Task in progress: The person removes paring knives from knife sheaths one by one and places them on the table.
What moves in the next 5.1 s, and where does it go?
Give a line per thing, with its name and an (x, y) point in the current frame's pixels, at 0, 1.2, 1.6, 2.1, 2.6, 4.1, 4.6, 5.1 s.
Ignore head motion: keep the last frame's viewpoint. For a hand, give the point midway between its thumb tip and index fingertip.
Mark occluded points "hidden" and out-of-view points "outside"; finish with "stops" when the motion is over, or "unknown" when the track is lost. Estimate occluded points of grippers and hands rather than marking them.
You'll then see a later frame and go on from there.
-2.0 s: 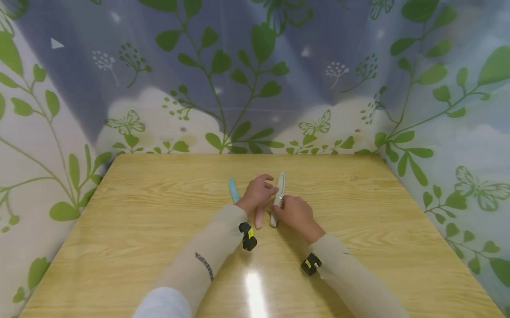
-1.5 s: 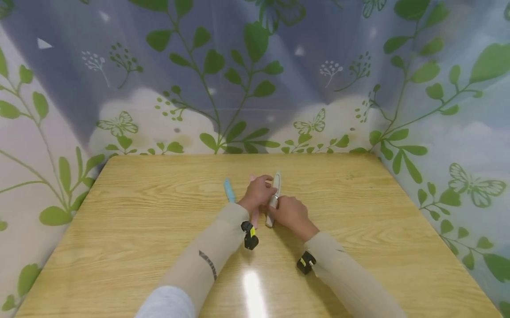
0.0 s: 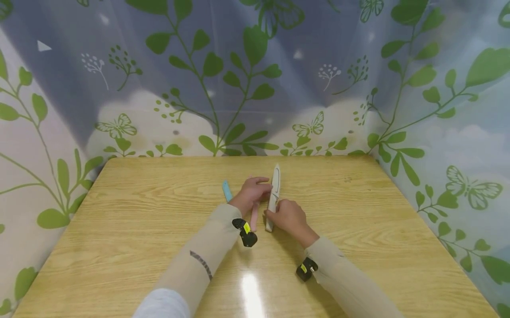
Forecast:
white-handled paring knife: (273, 201) (262, 201) (259, 199) (251, 197) (245, 202) (245, 204) stops
white knife sheath: (276, 181) (256, 177) (247, 176) (233, 182) (224, 195) (222, 205) stops
left hand: (270, 182) (260, 183) (254, 182) (242, 184) (227, 191) (216, 200) stops

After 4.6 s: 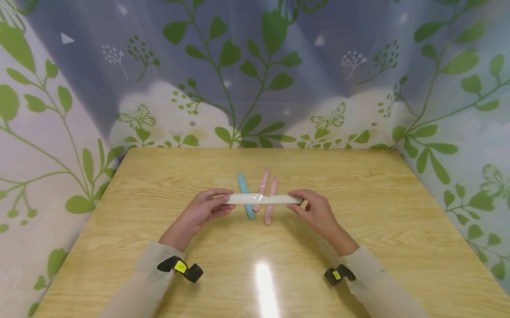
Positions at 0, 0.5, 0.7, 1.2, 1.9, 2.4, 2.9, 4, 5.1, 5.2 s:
white knife sheath: (238, 199) (237, 201) (236, 201) (237, 202) (234, 200) (235, 201) (236, 205) (235, 210) stops
left hand: (233, 194) (230, 196) (230, 194) (231, 198) (231, 199) (231, 200) (231, 202) (231, 205) stops

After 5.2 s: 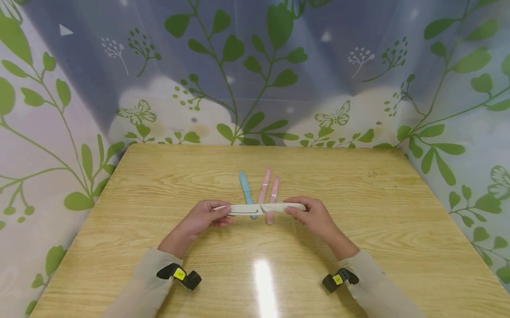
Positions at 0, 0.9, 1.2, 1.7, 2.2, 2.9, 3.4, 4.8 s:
white-handled paring knife: (264, 208) (265, 208) (264, 209) (265, 209) (265, 211) (265, 211) (266, 211) (291, 193)
white knife sheath: (237, 210) (238, 210) (238, 211) (239, 211) (238, 212) (239, 213) (239, 213) (219, 210)
left hand: (234, 205) (233, 207) (233, 207) (233, 207) (234, 209) (233, 209) (233, 209) (215, 206)
right hand: (284, 203) (285, 204) (285, 204) (285, 205) (286, 206) (287, 207) (287, 207) (311, 197)

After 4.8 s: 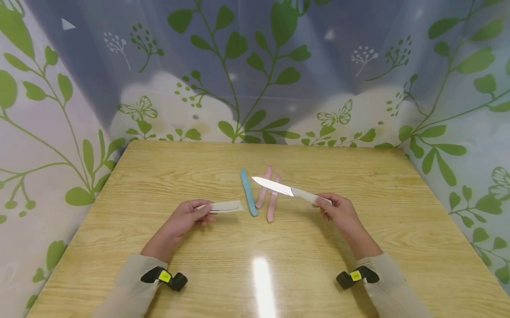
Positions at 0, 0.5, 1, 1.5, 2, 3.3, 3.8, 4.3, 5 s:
white-handled paring knife: (292, 192) (308, 175) (309, 175) (317, 181) (322, 186) (324, 187) (328, 188) (327, 191) (323, 198)
white knife sheath: (220, 208) (228, 201) (232, 202) (237, 204) (246, 206) (275, 203) (293, 200) (304, 207) (312, 213)
left hand: (216, 203) (225, 202) (233, 203) (238, 206) (246, 209) (274, 210) (291, 205) (301, 212) (305, 217)
right hand: (312, 196) (321, 189) (316, 191) (310, 193) (310, 197) (316, 202) (322, 204) (323, 205) (322, 211)

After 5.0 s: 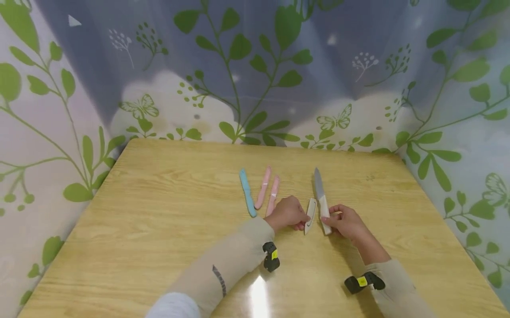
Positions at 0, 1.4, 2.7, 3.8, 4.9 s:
left hand: (304, 219) (307, 226) (294, 207) (272, 190) (277, 191)
right hand: (320, 212) (326, 214) (320, 202) (284, 201) (276, 210)

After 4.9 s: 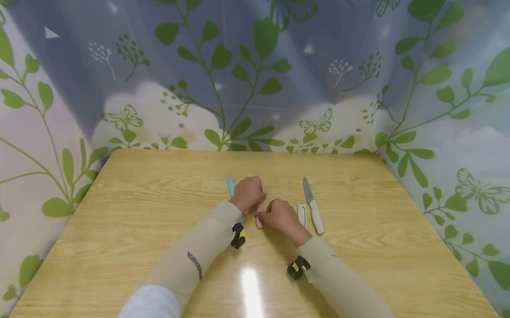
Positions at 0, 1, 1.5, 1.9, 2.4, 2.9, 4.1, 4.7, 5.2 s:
pink sheathed paring knife: (260, 207) (256, 206) (256, 202) (258, 200) (256, 198) (255, 197) (255, 202) stops
left hand: (264, 195) (263, 194) (262, 186) (261, 185) (259, 185) (260, 184) (260, 189) stops

